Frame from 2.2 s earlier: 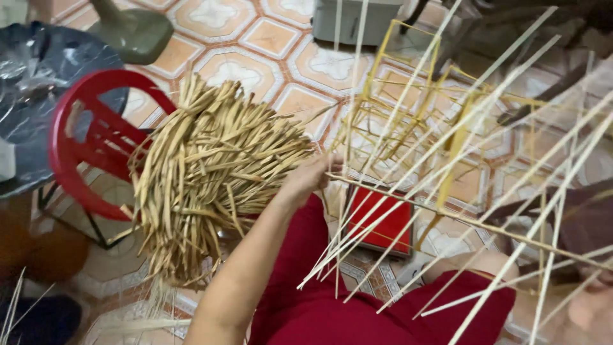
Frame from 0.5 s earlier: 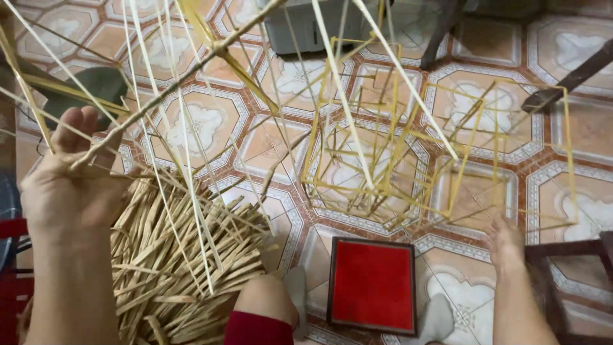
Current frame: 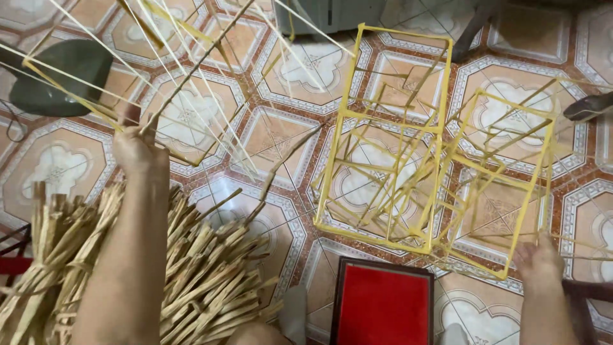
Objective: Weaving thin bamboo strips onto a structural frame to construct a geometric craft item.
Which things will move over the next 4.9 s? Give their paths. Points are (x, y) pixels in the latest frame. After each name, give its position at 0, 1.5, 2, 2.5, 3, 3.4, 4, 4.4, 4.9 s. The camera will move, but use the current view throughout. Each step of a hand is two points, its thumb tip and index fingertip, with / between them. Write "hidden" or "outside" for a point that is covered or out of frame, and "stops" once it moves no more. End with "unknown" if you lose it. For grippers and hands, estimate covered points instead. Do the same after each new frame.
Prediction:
yellow frame with woven bamboo strips: (144, 62) (229, 136) stops
bare yellow rectangular box frame: (579, 172) hidden hidden outside outside outside outside outside outside
left hand: (138, 129)/(129, 107) (256, 163)/(243, 148) (316, 285)/(323, 260) outside/(386, 298) outside/(318, 339) outside outside outside (270, 342)/(293, 342)

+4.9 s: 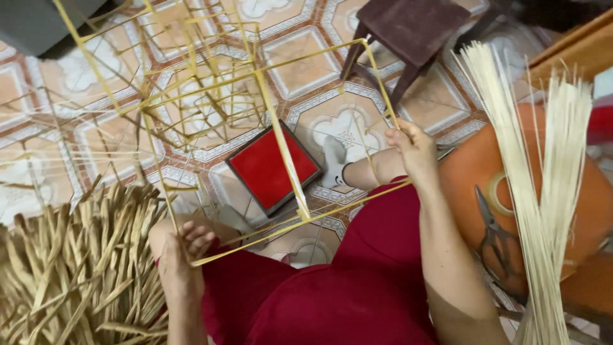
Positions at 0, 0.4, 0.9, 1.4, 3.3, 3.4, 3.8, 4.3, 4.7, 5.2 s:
bare yellow rectangular box frame: (280, 149) (283, 144) (299, 150) (276, 159) stops
dried tan reed strip: hidden hidden hidden hidden hidden outside (274, 193) (283, 200) (292, 232) (310, 247)
left hand: (172, 236)/(195, 227) (187, 239)/(203, 227) (204, 248)/(227, 236) (184, 260)/(198, 244) outside outside (265, 212)/(276, 207) (285, 185)/(266, 178) (283, 185)/(269, 189) (280, 193)/(272, 190)
right hand: (397, 133)/(394, 122) (413, 155)/(405, 148) (440, 171)/(424, 165) (417, 164)/(401, 158) unknown

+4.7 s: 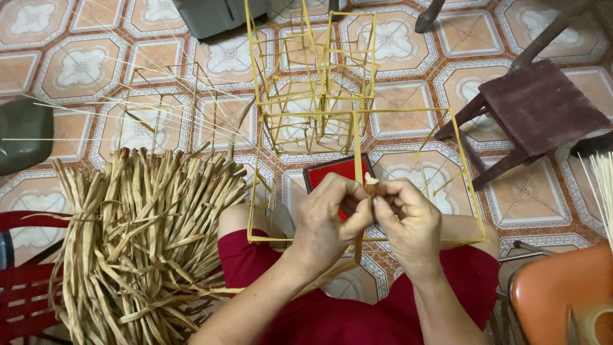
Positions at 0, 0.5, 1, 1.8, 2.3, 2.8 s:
dried tan reed strip: (359, 244) (371, 264) (355, 262) (460, 196) hidden hidden
pale split reed half: hidden hidden hidden (196, 183) (94, 237) (92, 233)
left hand: (371, 199)/(358, 197) (365, 205)/(359, 199) (358, 200)/(357, 200) (74, 171)/(90, 182) (82, 175)/(101, 171) (263, 212)/(258, 193)
right hand: (376, 196)/(374, 188) (383, 195)/(379, 190) (369, 200)/(365, 188) (580, 200)/(572, 203) unknown

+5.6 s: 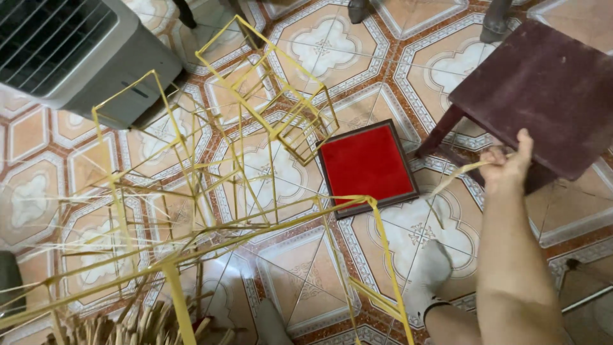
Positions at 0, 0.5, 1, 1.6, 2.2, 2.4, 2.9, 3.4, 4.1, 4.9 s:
dark maroon plastic stool: (536, 101) (487, 196) outside outside outside stops
dried tan reed strip: (460, 172) (441, 221) outside outside outside outside outside outside outside outside
right hand: (529, 127)/(509, 133) (525, 173)/(495, 171) outside (352, 337)/(350, 344) outside outside outside outside outside outside

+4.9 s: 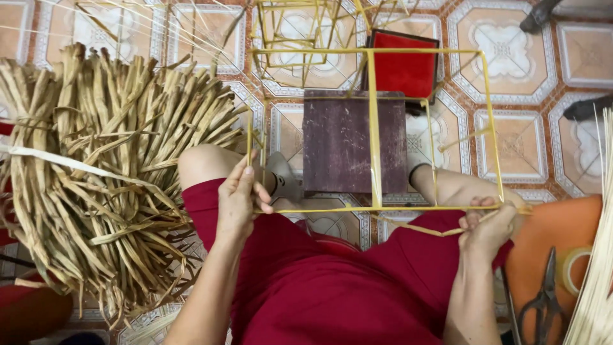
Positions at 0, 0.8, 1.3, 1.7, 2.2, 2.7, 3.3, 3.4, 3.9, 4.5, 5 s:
bare yellow rectangular box frame: (374, 131) (380, 132) (386, 137) (398, 141) (379, 132) (379, 132) (379, 132) (379, 132) (380, 132) (386, 135) (391, 138)
dark maroon plastic stool: (354, 142) (355, 146) (353, 127) stops
dried tan reed strip: (441, 233) (365, 229) (363, 206) (407, 277) (338, 235) (360, 255) (294, 221) (293, 222) (317, 260) (327, 173) (328, 165)
left hand: (248, 167)/(254, 150) (257, 165)/(263, 150) (260, 167)/(266, 150) (265, 176)/(262, 157) (328, 228)/(324, 216) (256, 216)/(259, 210) (262, 205)/(268, 201) (256, 207)/(263, 204) (261, 216)/(264, 206) (275, 222)/(273, 205) (281, 220)/(278, 210)
right hand: (506, 201)/(487, 201) (371, 198)/(368, 199) (364, 182)/(357, 183) (435, 241)/(424, 232) (335, 241)/(332, 212) (369, 258)/(369, 263) (301, 224)/(294, 226) (305, 225)/(299, 229) (289, 267)/(286, 256) (326, 140)/(298, 151) (294, 234)/(296, 209)

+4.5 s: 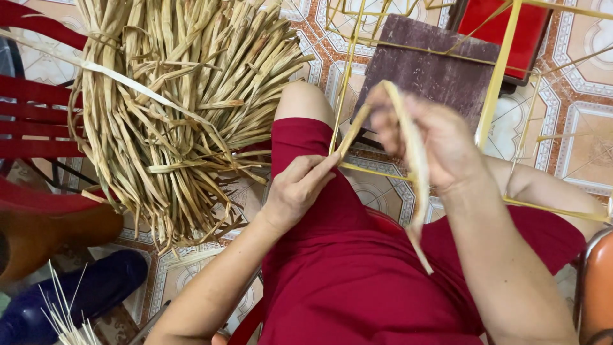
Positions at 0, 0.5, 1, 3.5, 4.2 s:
bare yellow rectangular box frame: (493, 96) (496, 102) (507, 108) (514, 99) (516, 107)
dried tan reed strip: (407, 129) (406, 121) (393, 197) (394, 94) (414, 98)
left hand: (332, 173)/(336, 153) (337, 172)/(337, 161) (347, 185)/(351, 166) (357, 149)/(354, 136) (353, 145)/(352, 135)
right hand: (417, 89)/(379, 97) (345, 190)/(351, 165) (385, 169)/(364, 173) outside outside

